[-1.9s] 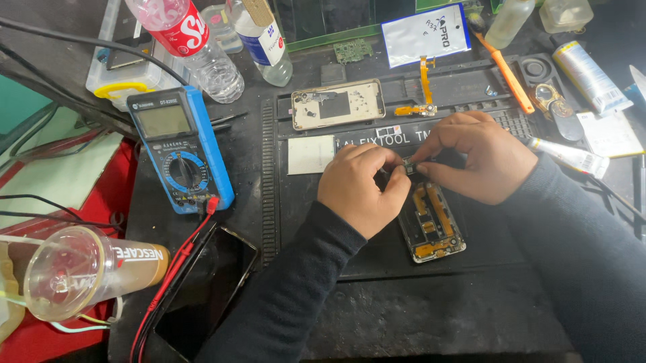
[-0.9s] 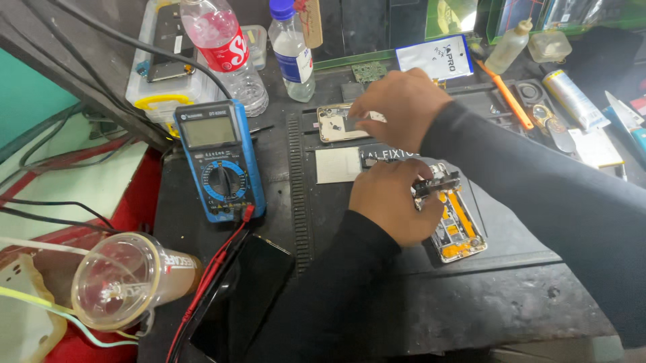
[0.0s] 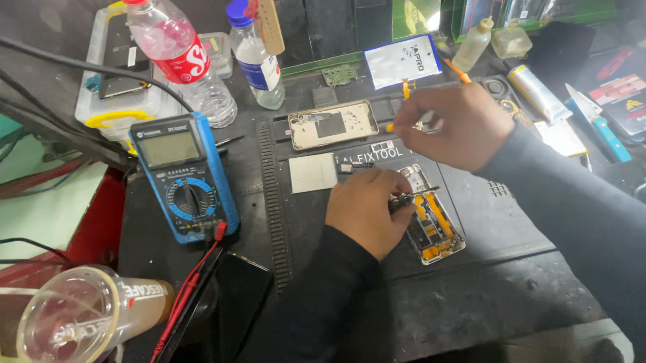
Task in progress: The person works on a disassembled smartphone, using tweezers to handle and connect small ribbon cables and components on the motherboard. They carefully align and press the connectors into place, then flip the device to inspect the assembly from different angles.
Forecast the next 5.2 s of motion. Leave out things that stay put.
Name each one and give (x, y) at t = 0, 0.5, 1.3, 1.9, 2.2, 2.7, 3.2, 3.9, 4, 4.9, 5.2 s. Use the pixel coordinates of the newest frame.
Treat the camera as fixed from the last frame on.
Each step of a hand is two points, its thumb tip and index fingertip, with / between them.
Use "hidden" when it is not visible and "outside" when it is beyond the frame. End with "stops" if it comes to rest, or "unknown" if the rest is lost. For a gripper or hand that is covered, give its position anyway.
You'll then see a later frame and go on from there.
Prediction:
small green phone motherboard: (412, 197) (425, 208) (424, 207) (422, 211) (424, 210) stops
left hand: (408, 207)/(405, 194) (409, 217)/(413, 205) (424, 213)/(417, 205) (429, 214)/(416, 205) (436, 206)/(421, 203) (430, 211)/(424, 205) (431, 208)/(426, 205) (430, 211)/(426, 203) (430, 213)/(426, 202) (427, 214)/(421, 202) (412, 213)/(412, 207)
right hand: (400, 129)/(401, 130) (458, 167)/(449, 162) (446, 199)/(438, 189) (440, 208)/(438, 208) (440, 212)/(439, 211) (443, 215)/(442, 213) (444, 221)/(444, 209) (441, 201)/(436, 202) stops

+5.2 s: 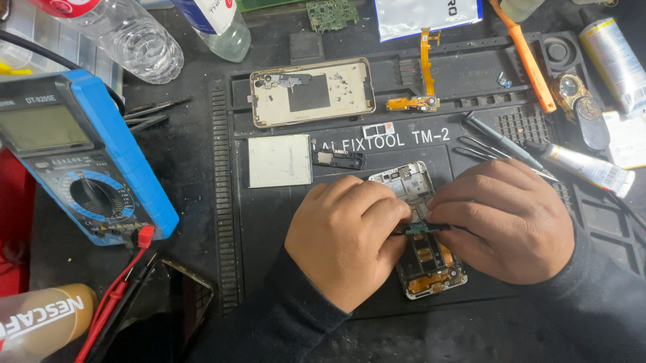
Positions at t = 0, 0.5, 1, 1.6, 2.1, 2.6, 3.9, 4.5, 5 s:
small green phone motherboard: (420, 228) (422, 225) (421, 225) (421, 224) (428, 230) (436, 225) (429, 223) (416, 223) (415, 224)
left hand: (398, 228)/(399, 222) (391, 223)/(395, 226) (389, 223)/(394, 228) (390, 220)/(392, 228) (406, 224)/(413, 221) (416, 212)/(418, 222) (408, 217)/(418, 221) (381, 230)/(404, 200) (383, 232)/(409, 189)
right hand: (438, 221)/(431, 216) (437, 224)/(430, 209) (439, 225)/(429, 213) (435, 229)/(434, 209) (446, 213)/(454, 227) (446, 210)/(449, 216) (444, 211)/(447, 217) (448, 212)/(439, 213) (426, 212)/(427, 218)

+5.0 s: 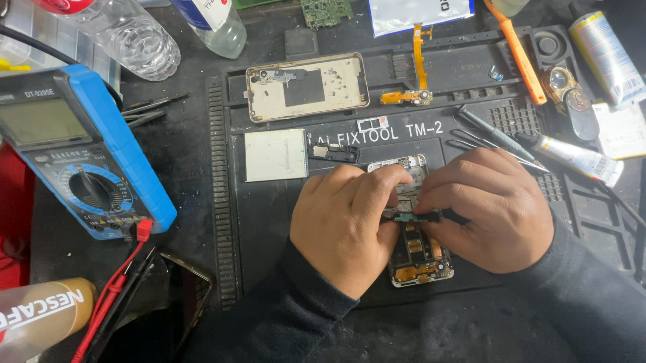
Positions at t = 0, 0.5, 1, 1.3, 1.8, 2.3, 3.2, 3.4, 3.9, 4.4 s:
small green phone motherboard: (409, 215) (404, 193) (400, 183) (401, 181) (401, 183) (405, 203) (411, 193) (411, 187) (402, 173) (404, 174)
left hand: (378, 223)/(402, 180) (387, 203)/(382, 188) (380, 191)/(376, 183) (378, 187)/(378, 178) (362, 187)/(376, 158) (322, 196)/(365, 175) (384, 199)/(383, 191) (384, 191)/(386, 182) (388, 198)/(383, 167) (395, 188)/(383, 163)
right hand: (420, 203)/(420, 209) (409, 199)/(421, 177) (414, 188)/(422, 167) (416, 187)/(421, 163) (418, 184)/(425, 168) (411, 220)/(432, 197) (401, 168)/(397, 154) (410, 155)/(404, 149) (407, 150)/(408, 143) (406, 150)/(410, 133)

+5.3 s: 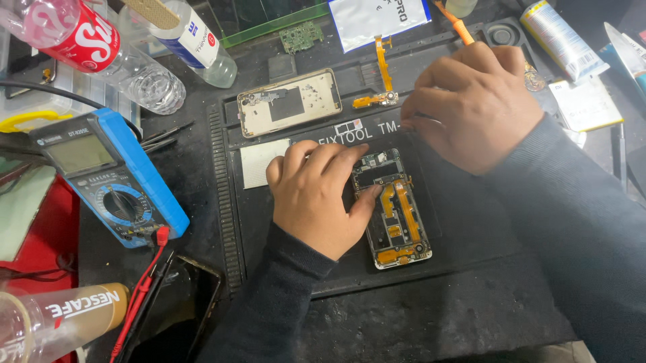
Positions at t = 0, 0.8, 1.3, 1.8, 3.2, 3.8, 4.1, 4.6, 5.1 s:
open smartphone chassis with orange ribbon cables: (392, 209) (383, 197) (370, 197) (419, 137) (359, 192) (343, 195) stops
small green phone motherboard: (378, 164) (343, 201) (328, 200) (367, 137) (324, 198) (317, 204) stops
left hand: (376, 184)/(362, 151) (327, 217)/(325, 143) (338, 230)/(325, 159) (382, 252)/(311, 181) (275, 197)/(283, 176) (290, 239)/(287, 224) (301, 242)/(300, 217) (314, 243)/(308, 215) (316, 241)/(309, 210)
right hand: (403, 119)/(414, 121) (401, 232)/(374, 160) (391, 226)/(362, 158) (437, 171)/(418, 96) (389, 216)/(359, 153) (339, 255)/(312, 200) (339, 241)/(314, 199) (341, 245)/(317, 189) (346, 230)/(324, 206)

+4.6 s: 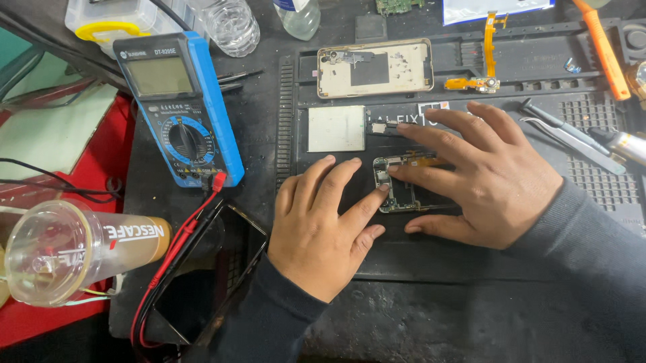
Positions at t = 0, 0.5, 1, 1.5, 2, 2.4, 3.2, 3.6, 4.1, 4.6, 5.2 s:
left hand: (377, 224)/(380, 194) (383, 223)/(383, 189) (384, 222)/(385, 189) (381, 221)/(384, 190) (380, 220)/(383, 190) (373, 216)/(365, 175) (378, 214)/(385, 178) (376, 219)/(381, 181) (379, 219)/(387, 180) (382, 217)/(380, 185) (413, 247)/(398, 197)
right hand: (407, 232)/(394, 168) (418, 218)/(403, 188) (416, 212)/(410, 207) (424, 215)/(408, 206) (412, 231)/(402, 190) (410, 225)/(399, 188) (408, 226)/(404, 189) (406, 226)/(407, 193) (407, 226)/(406, 194) (418, 231)/(406, 186) (435, 218)/(424, 172)

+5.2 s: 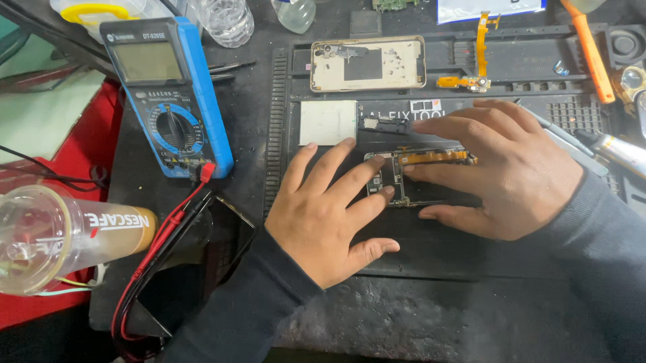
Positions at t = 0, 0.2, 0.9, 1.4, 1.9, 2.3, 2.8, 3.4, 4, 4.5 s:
open smartphone chassis with orange ribbon cables: (422, 182) (422, 182) (422, 182) (422, 182) (422, 182) (422, 182) (422, 182) (434, 184) (448, 230) (432, 225)
small green phone motherboard: (383, 178) (383, 178) (383, 178) (383, 178) (383, 178) (383, 178) (383, 178) (383, 178) (399, 238) (398, 236)
left hand: (400, 243)/(386, 193) (402, 244)/(387, 193) (402, 243)/(386, 195) (400, 241)/(385, 193) (401, 240)/(385, 193) (405, 241)/(389, 184) (420, 240)/(399, 172) (397, 220)/(399, 175) (401, 263)/(408, 244) (399, 243)/(405, 230)
right hand: (422, 215)/(413, 169) (416, 216)/(405, 170) (409, 225)/(403, 169) (417, 251)/(400, 169) (417, 250)/(405, 170) (426, 256)/(415, 159) (461, 220)/(458, 136) (453, 215)/(443, 132) (494, 245)/(448, 158) (449, 249)/(446, 219)

